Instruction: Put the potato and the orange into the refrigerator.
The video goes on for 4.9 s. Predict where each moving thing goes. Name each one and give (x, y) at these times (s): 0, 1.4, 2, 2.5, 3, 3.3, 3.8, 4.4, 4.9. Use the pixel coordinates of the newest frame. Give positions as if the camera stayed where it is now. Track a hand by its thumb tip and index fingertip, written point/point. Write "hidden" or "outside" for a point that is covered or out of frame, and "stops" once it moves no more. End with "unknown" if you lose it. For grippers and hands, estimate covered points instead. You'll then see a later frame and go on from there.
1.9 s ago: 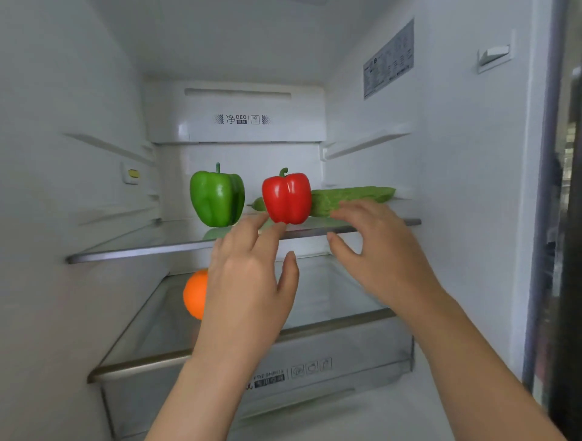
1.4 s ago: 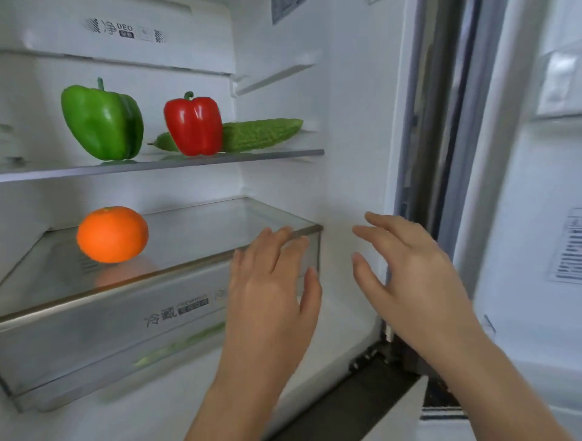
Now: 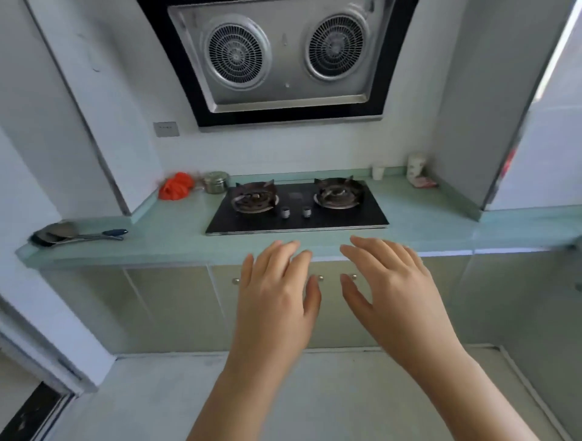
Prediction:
left hand: (309, 276)/(305, 258) outside outside outside outside outside outside outside outside
right hand: (349, 271)/(347, 251) outside outside outside outside outside outside outside outside

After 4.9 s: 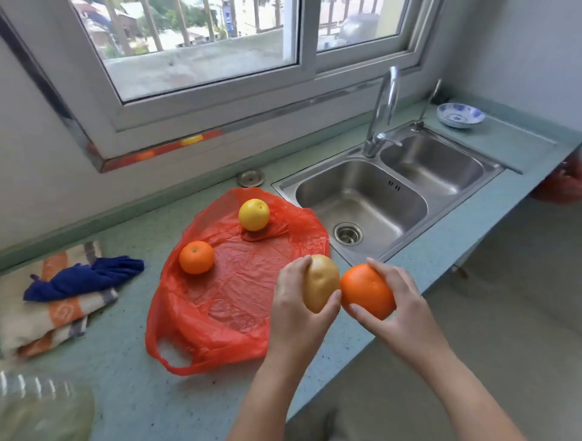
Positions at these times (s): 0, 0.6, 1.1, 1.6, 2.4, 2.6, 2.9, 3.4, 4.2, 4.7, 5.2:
yellow-brown potato: (319, 283) outside outside hidden hidden hidden hidden hidden hidden hidden hidden
large orange: (367, 291) outside hidden hidden hidden hidden hidden hidden hidden hidden hidden
left hand: (343, 292)/(315, 254) outside outside unknown
right hand: (348, 308)/(363, 258) outside unknown

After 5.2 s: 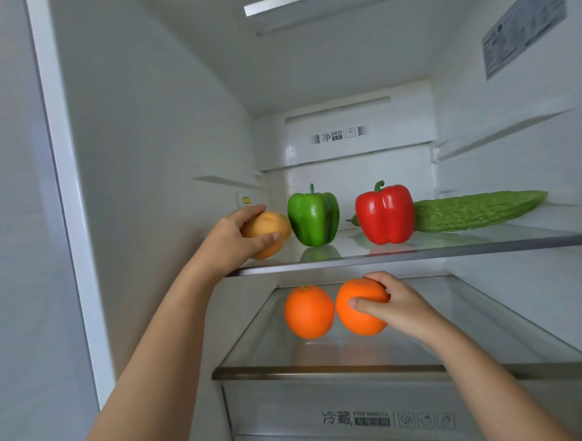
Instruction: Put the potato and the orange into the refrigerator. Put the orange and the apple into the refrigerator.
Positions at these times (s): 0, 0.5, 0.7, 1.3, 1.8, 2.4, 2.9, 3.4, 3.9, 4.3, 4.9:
left hand: (277, 232)/(267, 201) (279, 232)/(270, 204) (278, 231)/(268, 201) (268, 232)/(247, 191) (263, 413)/(253, 367) unknown
right hand: (349, 300)/(357, 273) (348, 302)/(359, 268) (349, 304)/(360, 267) (359, 296)/(370, 262) (311, 386)/(310, 352) unknown

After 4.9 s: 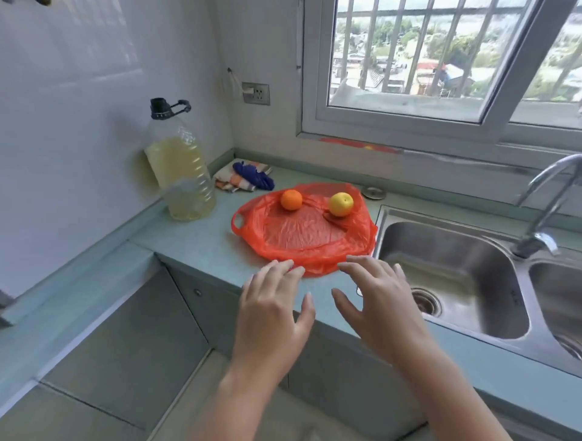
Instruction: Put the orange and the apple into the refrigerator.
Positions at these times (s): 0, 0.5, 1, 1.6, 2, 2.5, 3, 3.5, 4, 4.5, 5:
small orange: (291, 199) (291, 199) (291, 199) (292, 200) (293, 204) (293, 202) (326, 188) (420, 240) outside hidden hidden
yellow apple: (341, 204) (341, 204) (341, 204) (338, 204) (338, 210) (337, 207) (364, 192) (476, 277) hidden hidden hidden
left hand: (306, 293)/(299, 272) (291, 200)/(289, 197) (284, 183)/(287, 183) (295, 197)/(293, 189) (297, 203)/(292, 193) (299, 201)/(291, 187) (331, 185)/(325, 171) (416, 252)/(427, 217) outside unknown
right hand: (335, 291)/(340, 271) (317, 206)/(321, 197) (319, 198)/(323, 190) (331, 193)/(338, 186) (326, 201)/(340, 195) (324, 199)/(339, 192) (349, 181)/(373, 174) (438, 247)/(518, 243) unknown

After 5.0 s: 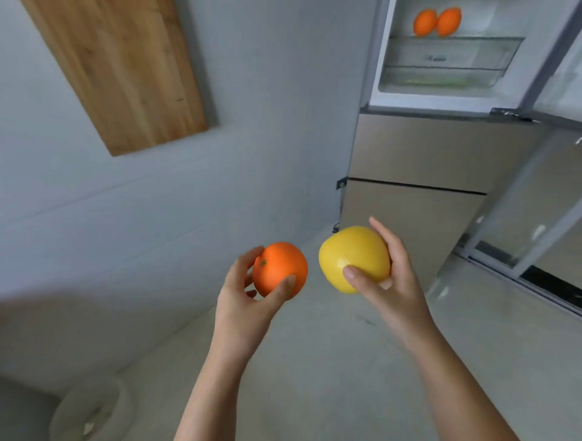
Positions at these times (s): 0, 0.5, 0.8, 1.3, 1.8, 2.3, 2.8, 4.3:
small orange: (280, 270) (384, 170) (412, 133) (418, 77) (439, 49) (477, 20) (479, 24) (479, 29)
yellow apple: (355, 259) (438, 169) (469, 119) (456, 69) (471, 43) (507, 14) (506, 12) (501, 21)
left hand: (295, 281)/(272, 249) (396, 173)/(379, 156) (419, 136)/(409, 117) (425, 76)/(416, 65) (444, 48)/(440, 36) (486, 19)/(478, 3) (487, 22)/(480, 8) (485, 25)/(485, 11)
right hand: (345, 271)/(367, 216) (429, 175)/(451, 149) (461, 126)/(484, 102) (449, 76)/(472, 53) (463, 51)/(485, 28) (497, 20)/outside (493, 19)/outside (492, 23)/(506, 8)

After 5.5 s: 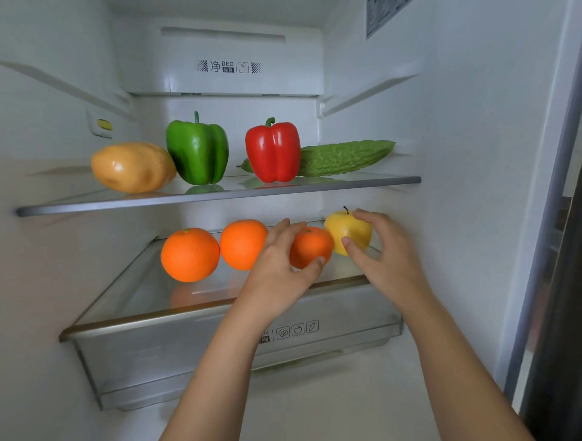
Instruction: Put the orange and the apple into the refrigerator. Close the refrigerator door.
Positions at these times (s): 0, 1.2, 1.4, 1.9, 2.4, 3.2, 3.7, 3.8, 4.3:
left hand: (320, 254)/(308, 215) outside unknown
right hand: (342, 238)/(349, 212) outside unknown

